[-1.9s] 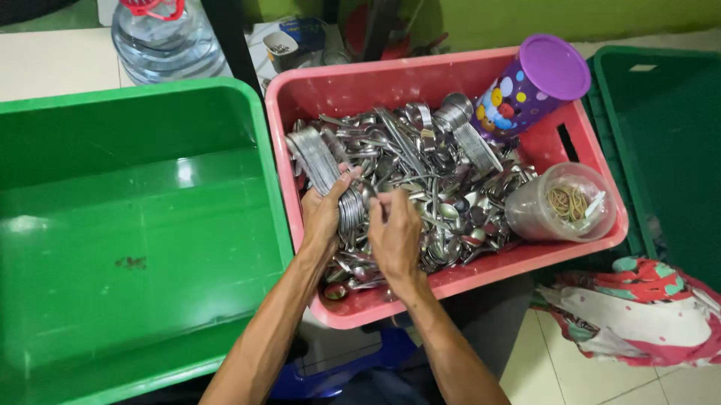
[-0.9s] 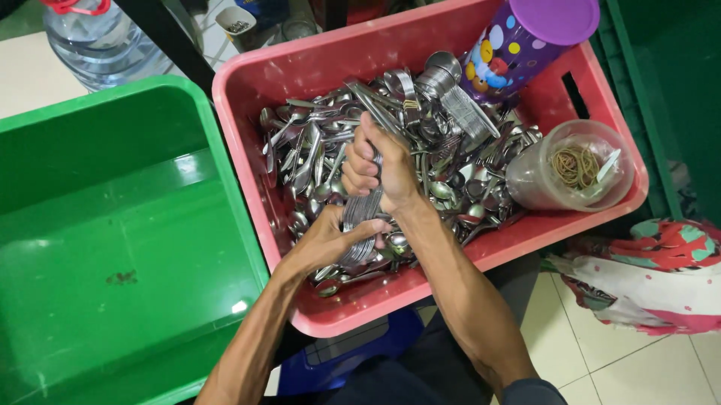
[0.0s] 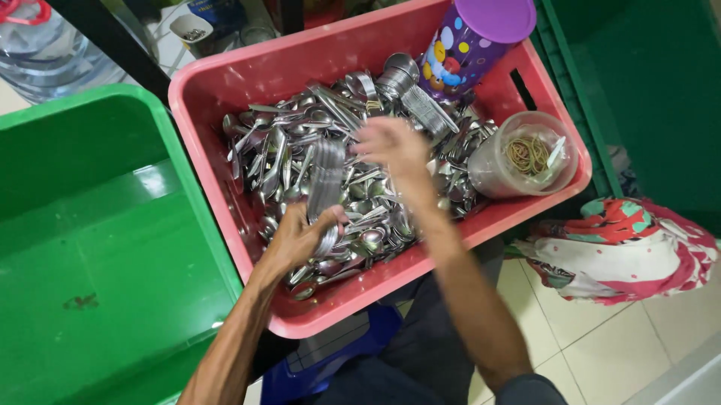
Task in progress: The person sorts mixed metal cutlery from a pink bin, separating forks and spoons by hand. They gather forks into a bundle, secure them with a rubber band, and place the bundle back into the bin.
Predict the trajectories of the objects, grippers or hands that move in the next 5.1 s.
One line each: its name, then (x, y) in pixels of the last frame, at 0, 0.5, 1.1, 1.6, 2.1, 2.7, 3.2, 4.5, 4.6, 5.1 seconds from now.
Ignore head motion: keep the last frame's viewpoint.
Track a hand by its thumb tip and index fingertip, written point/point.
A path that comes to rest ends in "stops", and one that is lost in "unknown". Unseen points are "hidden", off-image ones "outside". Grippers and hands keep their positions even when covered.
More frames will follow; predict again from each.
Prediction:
thick stack of nested metal cutlery: (326, 191) (310, 186) (307, 186) (298, 185) (313, 191) (329, 196) (298, 179) (275, 176) (310, 190) (303, 181)
tan rubber band: hidden hidden hidden (334, 193) (336, 201) (334, 174) (297, 202) (346, 180) (348, 175) (336, 187)
left hand: (341, 215)/(339, 238) (324, 199)/(330, 216) (328, 199)/(329, 222) (323, 199)/(317, 216) (340, 210)/(333, 234) (344, 221)/(337, 244) (327, 205)/(325, 222) (296, 182)/(308, 184) (330, 204)/(328, 230) (317, 185)/(318, 206)
right hand: (383, 129)/(370, 124) (522, 135)/(521, 125) (569, 109)/(571, 111) (339, 197)/(338, 188) (352, 193)/(328, 174) (318, 161)/(328, 155) (315, 203)/(342, 179) (425, 162)/(418, 168) (387, 154)/(372, 153) (375, 200)/(388, 203)

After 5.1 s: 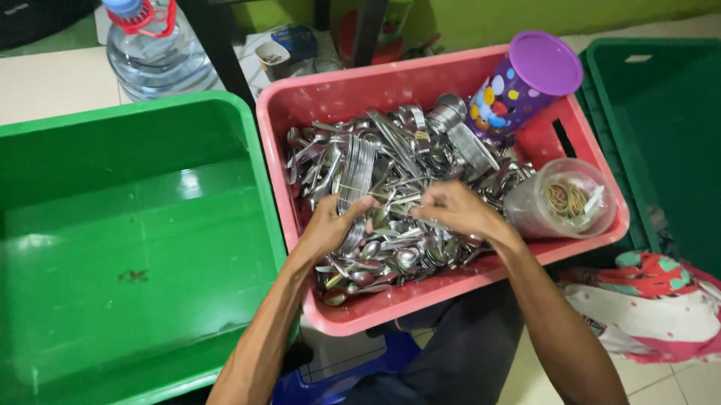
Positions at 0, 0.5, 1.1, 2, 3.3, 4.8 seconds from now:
thick stack of nested metal cutlery: (357, 189) (352, 189) (375, 200) (350, 192) (386, 223) (359, 204)
tan rubber band: (385, 198) (391, 192) (377, 200) (394, 211) (397, 209) (371, 198)
left hand: (369, 193)/(366, 213) (360, 186)/(381, 192) (386, 202)/(384, 229) (348, 182)/(380, 193) (392, 231)/(362, 251) (366, 191)/(365, 234)
right hand: (419, 214)/(430, 219) (437, 179)/(444, 194) (395, 176)/(388, 173) (443, 196)/(435, 204) (401, 192)/(393, 193) (387, 219)/(384, 227)

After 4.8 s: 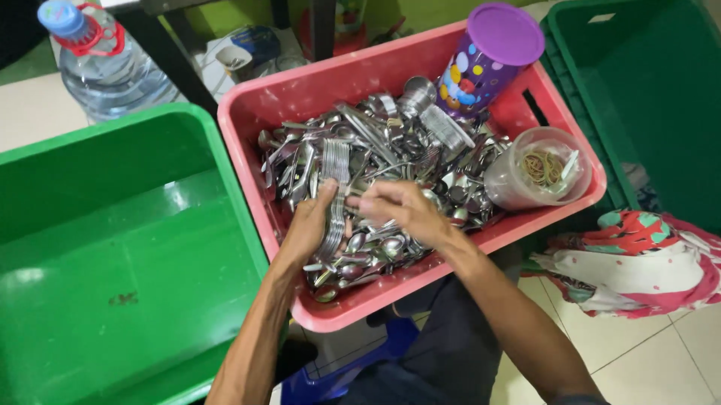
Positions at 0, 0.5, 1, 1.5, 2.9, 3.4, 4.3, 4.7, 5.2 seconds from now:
thick stack of nested metal cutlery: (333, 197) (325, 194) (356, 196) (359, 206) (344, 207) (389, 138) (414, 116) stops
tan rubber band: (344, 189) (352, 180) (369, 183) hidden hidden hidden hidden hidden hidden
left hand: (339, 183)/(344, 225) (315, 174)/(357, 195) (358, 208)/(344, 220) (363, 218)/(342, 235) (339, 188)/(325, 186) (329, 186)/(317, 175) (390, 358)/(431, 350) outside (307, 201)/(290, 185)
right hand: (360, 208)/(359, 216) (390, 181)/(372, 180) (381, 162)/(374, 169) (379, 184)/(381, 190) (365, 228)/(359, 226) (389, 167)/(400, 149) (350, 195)/(349, 189) (350, 180)/(353, 178) (329, 189)/(321, 192)

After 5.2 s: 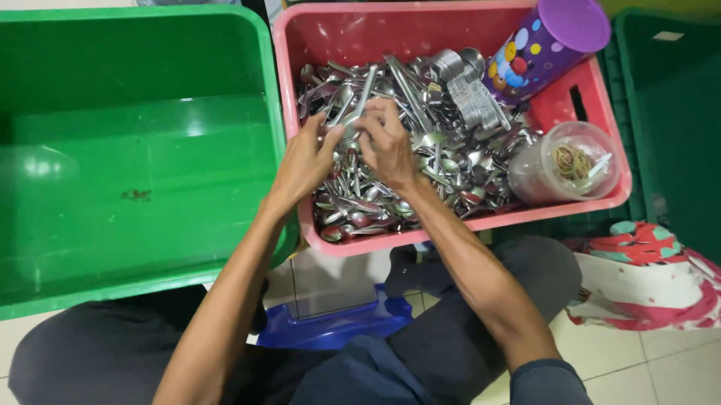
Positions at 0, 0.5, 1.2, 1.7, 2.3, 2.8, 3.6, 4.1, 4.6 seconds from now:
small bunch of metal spoons: (356, 110) (306, 88) (350, 85) (326, 93) (332, 90) (330, 88) (333, 93) stops
left hand: (345, 128)/(329, 114) (303, 97)/(305, 99) (343, 92)/(341, 98) (334, 88)/(342, 97) (342, 100)/(347, 104) (342, 97)/(347, 100) (345, 97)/(349, 102) (326, 98)/(337, 99) (339, 102)/(345, 107)
right hand: (364, 129)/(356, 128) (333, 129)/(342, 139) (358, 104)/(351, 100) (363, 98)/(352, 91) (371, 156)/(369, 133) (389, 119)/(388, 110) (398, 121)/(393, 126) (341, 127)/(339, 118) (382, 151)/(387, 132)

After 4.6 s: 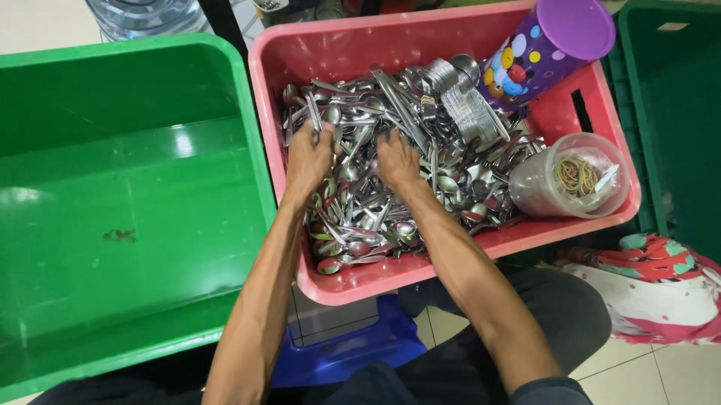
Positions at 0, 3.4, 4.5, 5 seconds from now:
small bunch of metal spoons: (317, 123) (322, 120) (341, 157) (327, 129)
left hand: (328, 130)/(334, 132) (333, 126)/(336, 128) (356, 155)/(358, 166) (338, 137)/(342, 133)
right hand: (377, 167)/(381, 146) (513, 378)/outside (358, 194)/(358, 194) (397, 228)/(395, 242)

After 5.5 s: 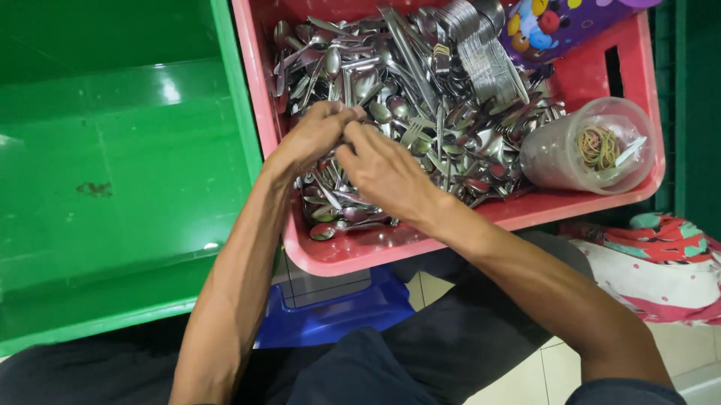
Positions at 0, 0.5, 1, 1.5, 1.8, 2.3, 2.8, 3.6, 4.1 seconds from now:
small bunch of metal spoons: (337, 110) (315, 77) (314, 77) (314, 71) (314, 73) (305, 65) (305, 68) (309, 71) (308, 64)
left hand: (361, 105)/(361, 125) (334, 84)/(338, 81) (333, 83)/(340, 84) (332, 78)/(340, 82) (333, 81)/(338, 82) (321, 71)/(325, 69) (320, 73)/(328, 75) (324, 80)/(332, 80) (325, 72)/(331, 78)
right hand: (356, 165)/(349, 158) (327, 220)/(333, 217) (336, 227)/(335, 223) (341, 223)/(337, 217) (344, 229)/(342, 222) (367, 93)/(364, 130) (305, 339)/(305, 355) (318, 340)/(307, 354) (342, 146)/(356, 164)

